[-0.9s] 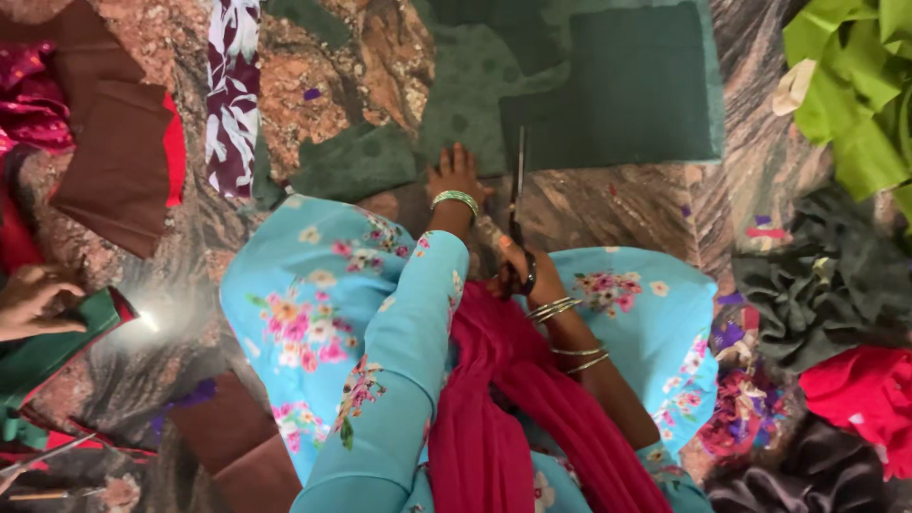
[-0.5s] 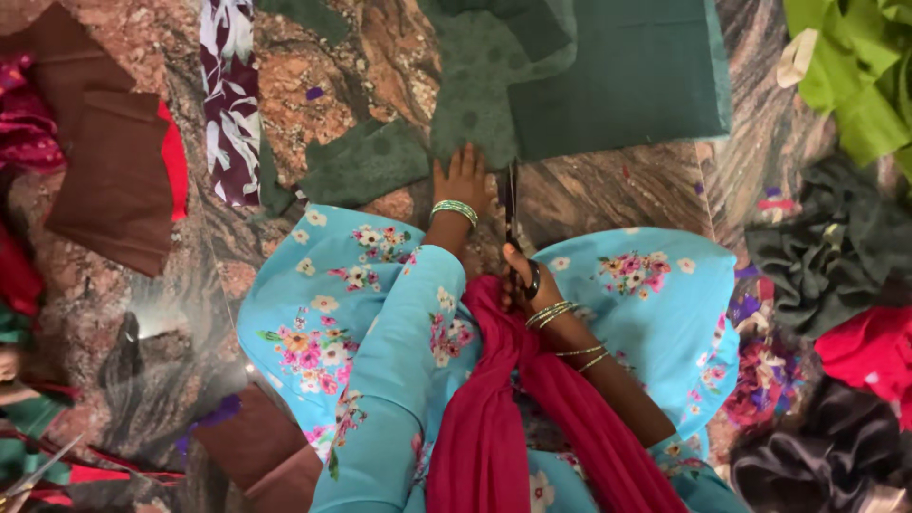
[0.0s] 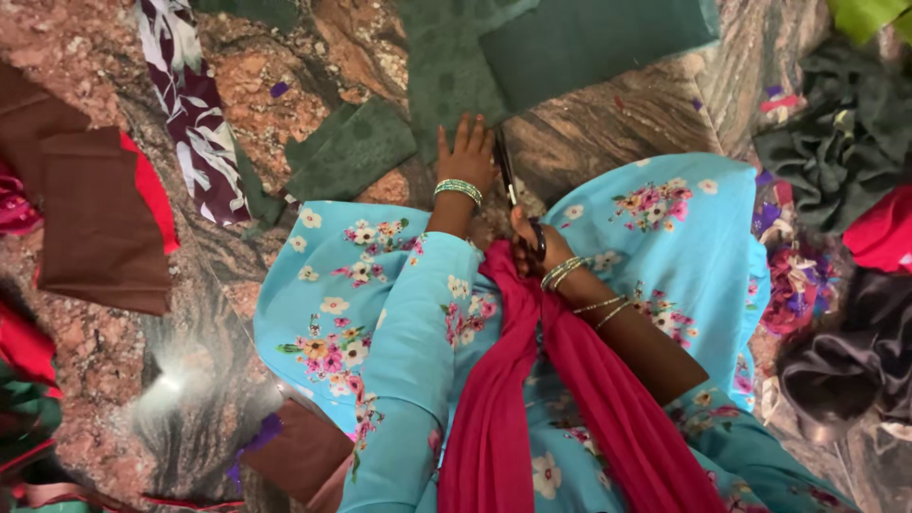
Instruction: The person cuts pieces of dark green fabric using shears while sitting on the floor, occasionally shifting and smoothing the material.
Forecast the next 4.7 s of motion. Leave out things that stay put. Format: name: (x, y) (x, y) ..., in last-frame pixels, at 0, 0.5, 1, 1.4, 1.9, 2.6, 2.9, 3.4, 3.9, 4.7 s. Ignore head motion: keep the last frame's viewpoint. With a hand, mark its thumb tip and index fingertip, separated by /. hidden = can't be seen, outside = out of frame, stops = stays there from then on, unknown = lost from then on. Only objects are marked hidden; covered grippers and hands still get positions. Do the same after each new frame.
black-handled metal shears: (514, 195) (523, 184) (519, 176) (521, 179) (528, 176) (523, 168) stops
right hand: (519, 209)/(520, 249) (525, 201)/(532, 231) (524, 196)/(530, 228) (521, 192)/(536, 224) (529, 192)/(554, 221) (528, 186)/(541, 215) (527, 186)/(541, 213) (526, 188)/(538, 215) stops

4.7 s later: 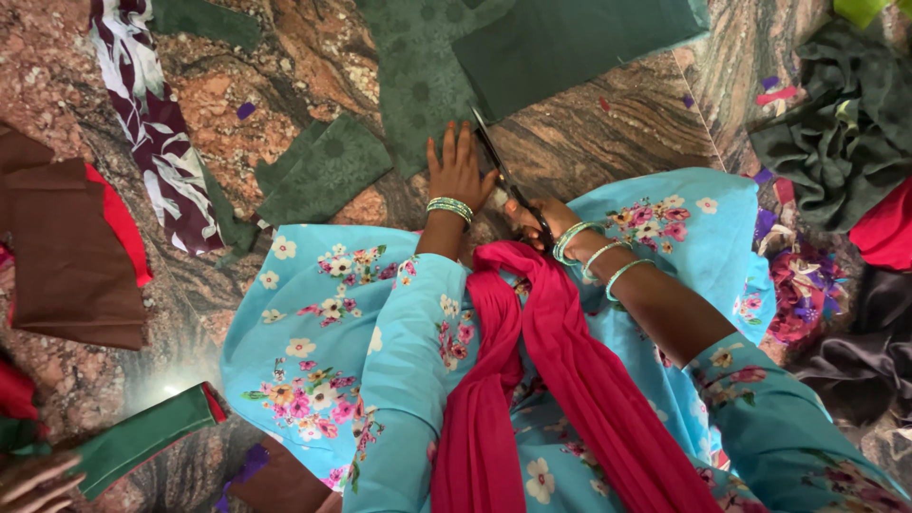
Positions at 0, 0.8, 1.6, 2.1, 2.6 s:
black-handled metal shears: (504, 178) (499, 174) (490, 153) (484, 141) (482, 129)
right hand: (508, 202)/(523, 225) (503, 202)/(514, 216) (495, 182)/(516, 198) (491, 169)/(507, 183) (487, 152)/(505, 176)

